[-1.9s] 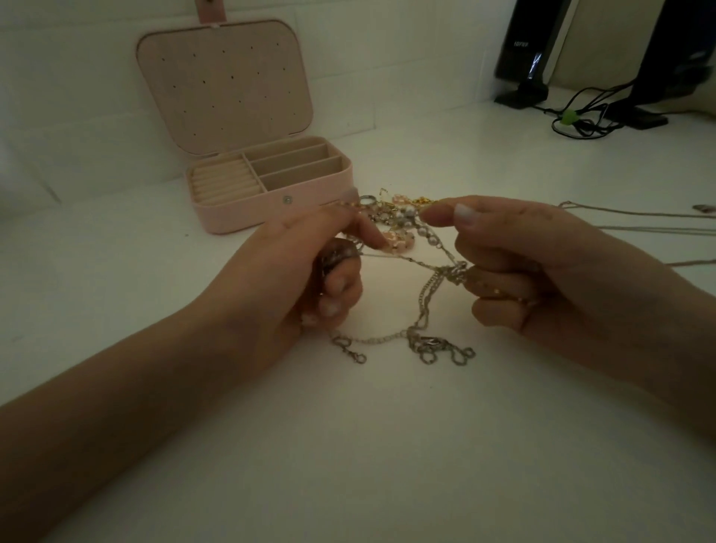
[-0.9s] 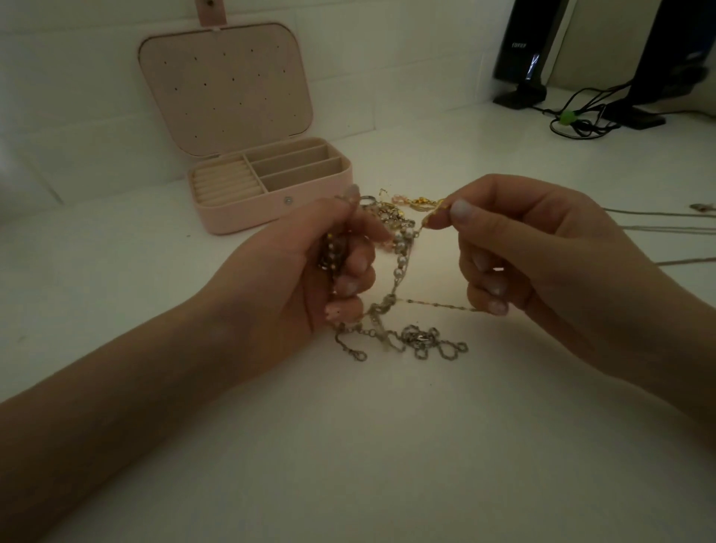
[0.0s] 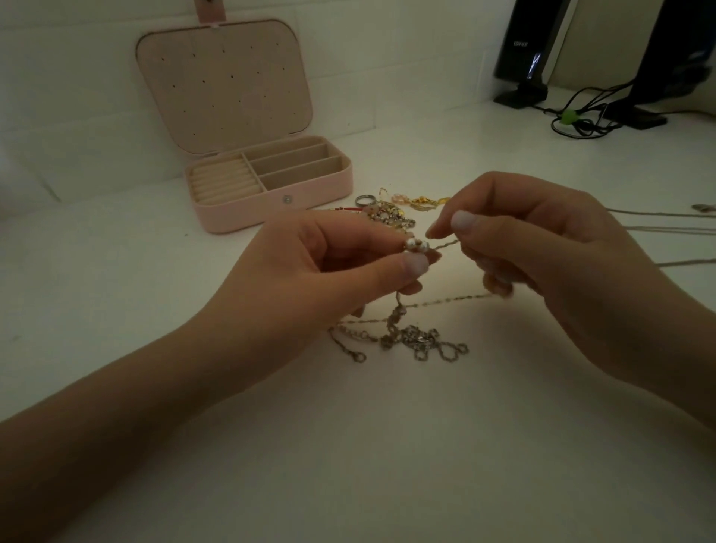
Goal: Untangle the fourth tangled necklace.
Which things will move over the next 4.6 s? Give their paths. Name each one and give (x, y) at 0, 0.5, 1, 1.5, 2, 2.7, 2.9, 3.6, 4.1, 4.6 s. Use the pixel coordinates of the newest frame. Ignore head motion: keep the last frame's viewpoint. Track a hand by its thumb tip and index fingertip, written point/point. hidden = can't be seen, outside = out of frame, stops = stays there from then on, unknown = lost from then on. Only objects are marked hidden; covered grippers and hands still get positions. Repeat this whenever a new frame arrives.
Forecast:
tangled bunch of gold, pearl and silver necklaces: (399, 308) (414, 323) (385, 320) (383, 306) (388, 318) (375, 305) (358, 286) (360, 317) stops
left hand: (449, 276)/(446, 260) (459, 301)/(433, 291) (426, 267)/(416, 262) (396, 245)/(397, 251) (424, 282)/(426, 261) (361, 298)/(383, 270) (363, 234)/(390, 214) (449, 310)/(394, 271) (428, 278)/(391, 275) (428, 284)/(405, 273)
right hand: (448, 225)/(434, 237) (407, 282)/(412, 274) (447, 253)/(443, 287) (439, 256)/(430, 285) (421, 285)/(417, 278) (444, 199)/(423, 252) (442, 236)/(408, 257) (421, 254)/(440, 279) (444, 232)/(429, 257) (444, 245)/(420, 221)

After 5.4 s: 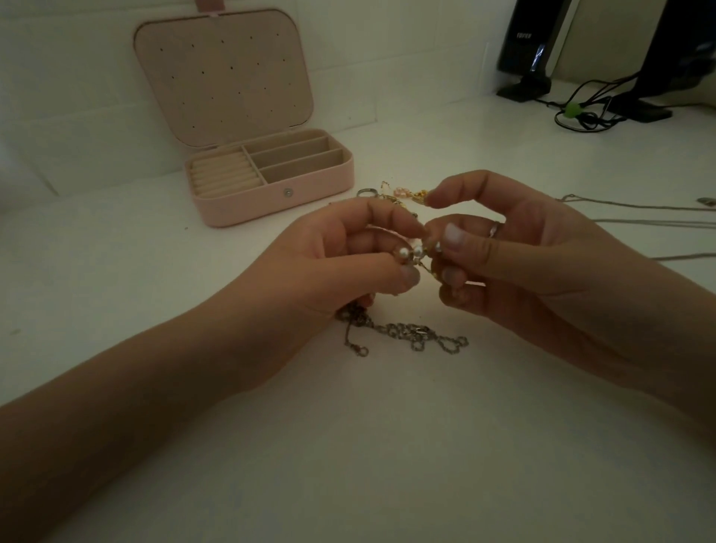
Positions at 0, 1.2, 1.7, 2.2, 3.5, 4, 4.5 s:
tangled bunch of gold, pearl and silver necklaces: (360, 311) (415, 272) (418, 271) (419, 272) (410, 308) (412, 306) (393, 313)
left hand: (414, 286)/(433, 243) (419, 242)/(443, 275) (419, 240)/(434, 273) (424, 238)/(418, 264) (432, 251)/(430, 246) (415, 232)/(422, 258) (453, 262)/(423, 247)
right hand: (442, 246)/(422, 205) (439, 242)/(435, 218) (420, 227)/(424, 250) (425, 243)/(426, 255) (429, 237)/(430, 246) (421, 242)/(435, 257) (434, 246)/(413, 266)

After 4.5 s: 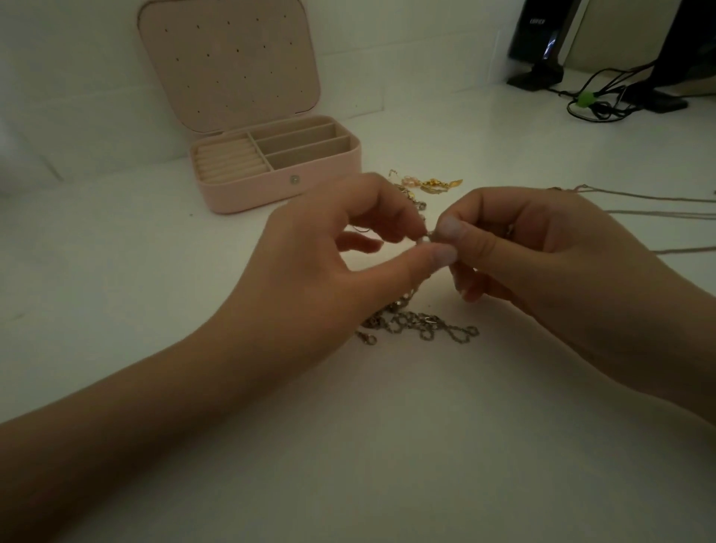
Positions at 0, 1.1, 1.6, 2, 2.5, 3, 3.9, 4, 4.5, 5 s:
tangled bunch of gold, pearl and silver necklaces: (403, 300) (396, 306) (408, 294) (409, 284) (425, 291) (427, 290) (406, 267) (406, 266) (411, 286) (433, 289)
left hand: (466, 248)/(434, 233) (426, 287)/(436, 250) (445, 255)/(443, 255) (426, 240)/(430, 242) (439, 254)/(445, 261) (434, 251)/(449, 245) (391, 222)/(399, 224) (394, 217)/(401, 220) (411, 212)/(406, 216) (438, 212)/(423, 221)
right hand: (447, 231)/(424, 253) (444, 237)/(443, 256) (427, 252)/(412, 261) (436, 254)/(421, 240) (425, 267)/(426, 259) (433, 244)/(429, 235) (478, 212)/(430, 185) (462, 203)/(424, 213) (474, 197)/(485, 211) (433, 246)/(406, 248)

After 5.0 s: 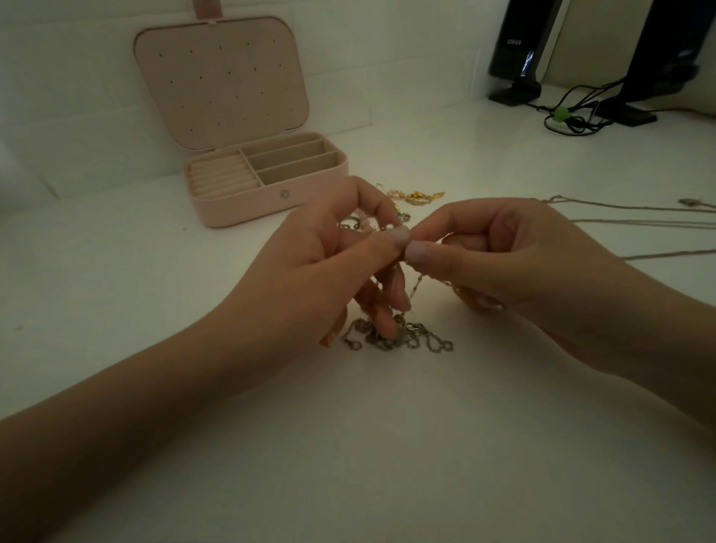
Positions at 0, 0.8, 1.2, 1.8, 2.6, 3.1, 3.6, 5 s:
tangled bunch of gold, pearl and silver necklaces: (412, 297) (400, 297) (406, 303) (412, 281) (431, 294) (417, 291) (420, 271) (407, 287)
left hand: (414, 225)/(401, 233) (419, 215)/(409, 253) (411, 234)/(423, 267) (350, 189)/(344, 208) (421, 226)/(426, 247) (413, 238)/(403, 269) (397, 226)/(406, 257) (427, 273)/(437, 261)
right hand: (409, 257)/(387, 258) (444, 224)/(454, 241) (453, 235)/(472, 251) (482, 193)/(531, 227) (486, 155)/(525, 206) (443, 200)/(504, 242) (457, 203)/(452, 219) (440, 209)/(421, 239)

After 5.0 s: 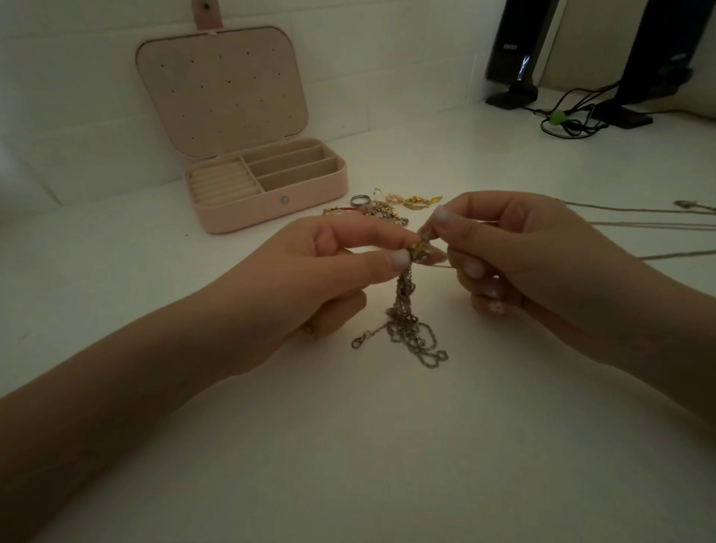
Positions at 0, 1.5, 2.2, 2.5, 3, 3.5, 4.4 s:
tangled bunch of gold, pearl and silver necklaces: (405, 291) (392, 286) (420, 280) (397, 285) (415, 287) (423, 281) (404, 272)
left hand: (424, 278)/(434, 266) (395, 233)/(389, 273) (409, 255)/(423, 276) (394, 244)/(412, 260) (395, 239)/(414, 256) (409, 268)/(419, 272) (382, 307)/(423, 259)
right hand: (436, 216)/(418, 244) (418, 241)/(417, 252) (436, 222)/(435, 238) (424, 214)/(436, 229) (412, 252)/(401, 253) (431, 224)/(429, 242) (403, 255)/(415, 247)

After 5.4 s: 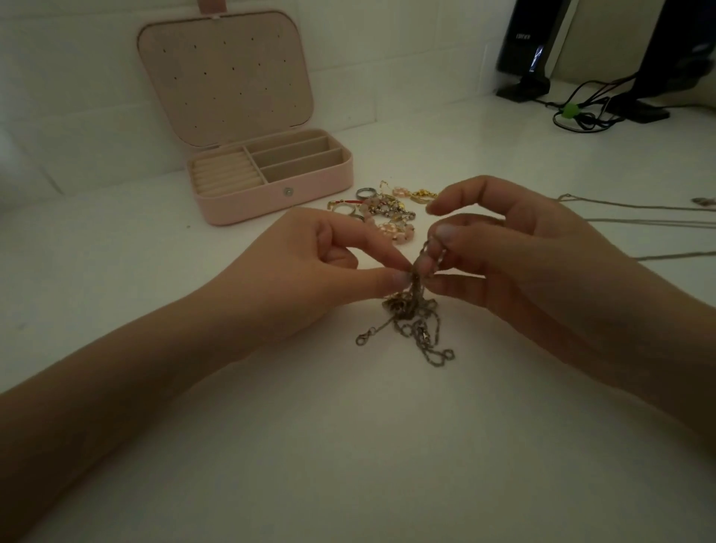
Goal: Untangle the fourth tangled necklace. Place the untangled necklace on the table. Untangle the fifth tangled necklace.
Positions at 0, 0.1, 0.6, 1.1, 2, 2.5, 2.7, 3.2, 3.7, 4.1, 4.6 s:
tangled bunch of gold, pearl and silver necklaces: (412, 298) (413, 298) (404, 273) (387, 253) (394, 277) (418, 285) (427, 272) (433, 265) (432, 254) (461, 225) (471, 223)
left hand: (421, 286)/(421, 276) (422, 288)/(422, 283) (373, 233)/(369, 258) (375, 190)/(368, 209) (391, 216)/(392, 235) (407, 224)/(419, 244) (402, 223)/(405, 250) (384, 218)/(390, 249) (393, 244)/(395, 267) (363, 188)/(376, 208) (391, 235)/(393, 254)
right hand: (429, 234)/(423, 213) (436, 227)/(425, 201) (434, 238)/(412, 247) (476, 195)/(481, 258) (584, 293)/(560, 362) (419, 261)/(418, 254) (439, 240)/(446, 243) (461, 216)/(450, 233) (491, 189)/(496, 191) (480, 191)/(489, 218) (499, 171)/(478, 198)

